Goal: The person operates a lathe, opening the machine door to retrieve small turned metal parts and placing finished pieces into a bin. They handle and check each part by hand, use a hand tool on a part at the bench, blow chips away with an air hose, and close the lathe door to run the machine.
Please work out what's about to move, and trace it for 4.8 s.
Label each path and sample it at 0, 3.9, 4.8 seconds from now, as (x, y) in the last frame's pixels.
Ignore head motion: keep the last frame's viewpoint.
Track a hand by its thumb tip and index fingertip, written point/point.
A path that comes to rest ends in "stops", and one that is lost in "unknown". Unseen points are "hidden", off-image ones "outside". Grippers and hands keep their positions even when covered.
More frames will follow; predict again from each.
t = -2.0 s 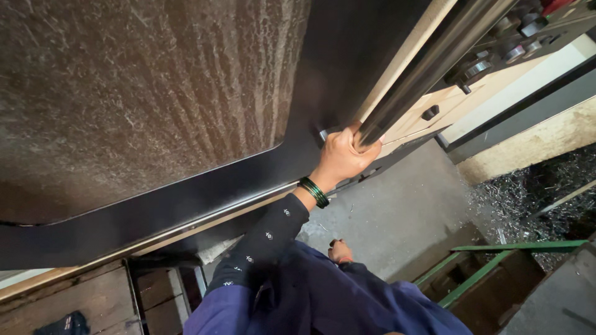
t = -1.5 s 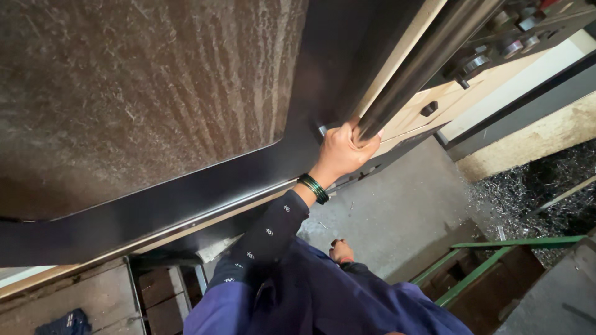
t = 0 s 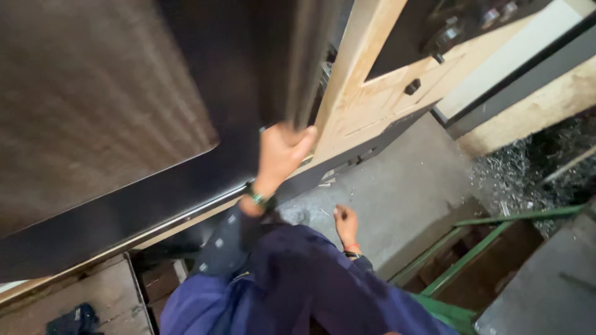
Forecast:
black sliding lathe door with window: (140, 116) outside outside
small turned metal bushing: hidden (165, 90) (31, 188)
left hand: (311, 132)/(299, 139) (172, 88)/(159, 86) (30, 180)/(29, 176)

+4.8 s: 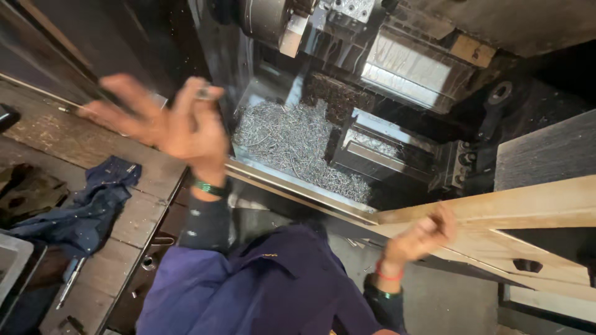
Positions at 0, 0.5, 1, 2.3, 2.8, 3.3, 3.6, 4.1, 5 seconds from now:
black sliding lathe door with window: (98, 51) (106, 51) (104, 73) (104, 73) (102, 66) (102, 64) (121, 68) (211, 101) (358, 196)
small turned metal bushing: (202, 92) (107, 62) (98, 65) (93, 68) (95, 68) (97, 69) (106, 64) (239, 146) (446, 273)
left hand: (206, 86)/(210, 86) (104, 79)/(102, 56) (100, 81)/(86, 56) (95, 85)/(81, 59) (91, 77)/(82, 61) (93, 79)/(84, 59) (104, 70)/(101, 57) (189, 120)/(181, 115) (440, 270)/(454, 268)
right hand: (427, 221)/(443, 211) (317, 95)/(316, 89) outside outside outside/(318, 3) outside (330, 49)/(329, 49) (573, 280)/outside (415, 307)/(426, 307)

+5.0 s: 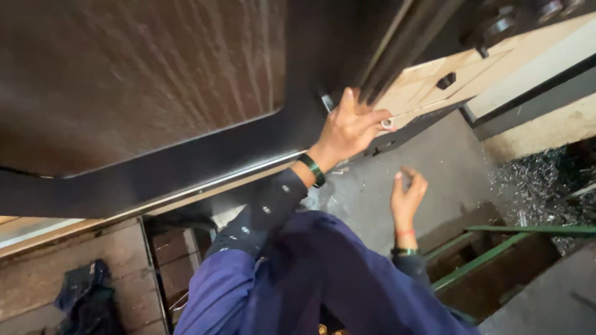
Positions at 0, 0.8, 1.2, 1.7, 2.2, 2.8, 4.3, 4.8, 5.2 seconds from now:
black sliding lathe door with window: (182, 88) (127, 178) stops
small turned metal bushing: (386, 123) (238, 204) outside outside outside outside outside outside outside
left hand: (382, 125)/(388, 114) (246, 208)/(238, 201) outside outside outside outside outside outside outside
right hand: (398, 171)/(405, 164) (253, 210)/(247, 206) (172, 277)/(166, 275) outside outside outside outside outside outside

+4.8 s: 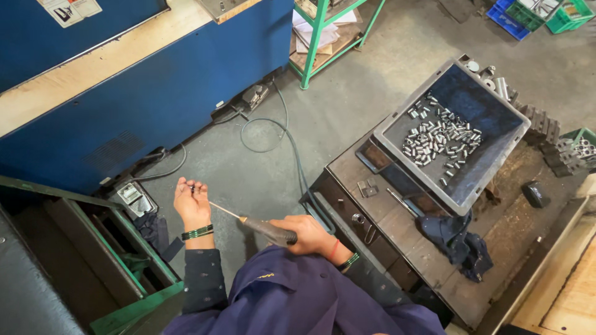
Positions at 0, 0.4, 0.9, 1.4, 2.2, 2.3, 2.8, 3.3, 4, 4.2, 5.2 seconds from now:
small turned metal bushing: (192, 189) (195, 184) (209, 180) (222, 173) (267, 176) (276, 179) (287, 189) (281, 196) (338, 212) (337, 210) (336, 216)
air blow gun with hose: (265, 229) (269, 224) (279, 199) (458, 145) (430, 155) stops
small flat metal snap gauge: (368, 188) (368, 188) (368, 188) (368, 188) (368, 188) (368, 188) (368, 188) (379, 207) (350, 208) (348, 208) (346, 214)
left hand: (179, 176)/(181, 170) (182, 173)/(183, 168) (202, 169)/(202, 163) (224, 168)/(226, 161) (273, 171)/(275, 170) (281, 175)/(282, 173) (293, 191)/(292, 184) (285, 196)/(283, 192) (343, 219)/(340, 223) (343, 219)/(339, 222) (339, 224)/(339, 227)
right hand: (283, 240)/(271, 222) (284, 237)/(271, 218) (287, 215)/(284, 195) (443, 134)/(455, 136) (408, 202)/(433, 203) (406, 220)/(419, 218) (373, 196)/(381, 190) (375, 197)/(380, 197) (354, 204)/(350, 205) stops

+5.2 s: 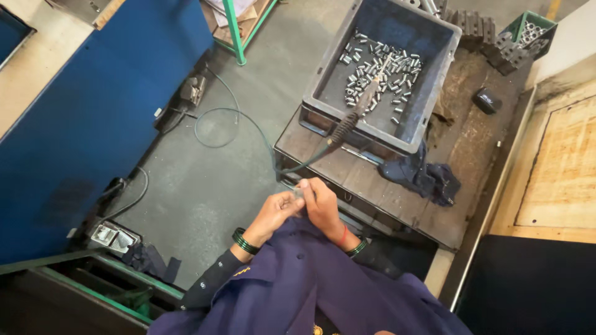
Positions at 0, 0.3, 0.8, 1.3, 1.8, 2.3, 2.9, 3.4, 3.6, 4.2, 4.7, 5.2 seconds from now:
small turned metal bushing: (295, 195) (277, 189) (314, 161) hidden hidden hidden hidden hidden hidden hidden hidden hidden
small flat metal snap gauge: (299, 193) (327, 183) (352, 168) stops
dark blue cloth rag: (421, 177) (421, 177) (421, 177) (424, 176) (414, 183) (387, 189) (384, 193) (374, 174) (370, 187) (362, 182) (374, 193) (375, 192)
left hand: (300, 201)/(302, 204) (278, 187)/(283, 184) (316, 159)/(316, 149) (360, 182)/(363, 167) (365, 197)/(370, 190) (373, 185)/(381, 180) (381, 196)/(386, 196) (374, 185)/(379, 177) (376, 202)/(380, 183) (368, 195)/(364, 187) (371, 205)/(367, 200) (377, 206)/(374, 199)
right hand: (305, 182)/(302, 185) (336, 165)/(333, 170) (360, 173)/(365, 166) (407, 174)/(439, 165) (458, 172)/(445, 178) (375, 204)/(384, 193) (382, 204)/(385, 188) (379, 196)/(387, 176) (376, 197)/(378, 173) (368, 193)/(369, 170) (381, 202)/(382, 183) (380, 199)/(380, 183)

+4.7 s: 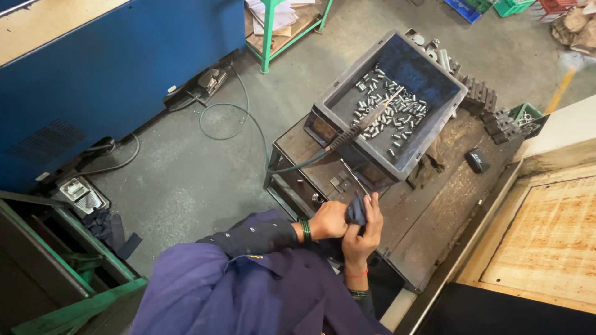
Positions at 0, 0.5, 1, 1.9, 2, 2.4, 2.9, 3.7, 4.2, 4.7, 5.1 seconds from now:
dark blue cloth rag: (356, 211) (357, 211) (358, 214) (364, 206) (360, 202) (362, 203) (368, 208) (364, 207) (419, 212) (426, 201) (430, 211)
left hand: (350, 223)/(347, 218) (355, 226)/(355, 219) (355, 226)/(351, 221) (366, 218)/(359, 219) (367, 214)/(363, 217) (371, 214)/(374, 216) (372, 214)/(371, 194) (379, 216)/(376, 199) (327, 195)/(321, 181) (285, 193)/(281, 186) (258, 174)/(257, 168)
right hand: (360, 217)/(367, 198) (360, 215)/(364, 199) (362, 217)/(364, 200) (371, 218)/(378, 205) (369, 217)/(376, 206) (369, 218)/(377, 209) (368, 224)/(379, 217) (374, 224)/(382, 209) (428, 216)/(444, 209) (391, 181)/(398, 175) (430, 175)/(442, 176)

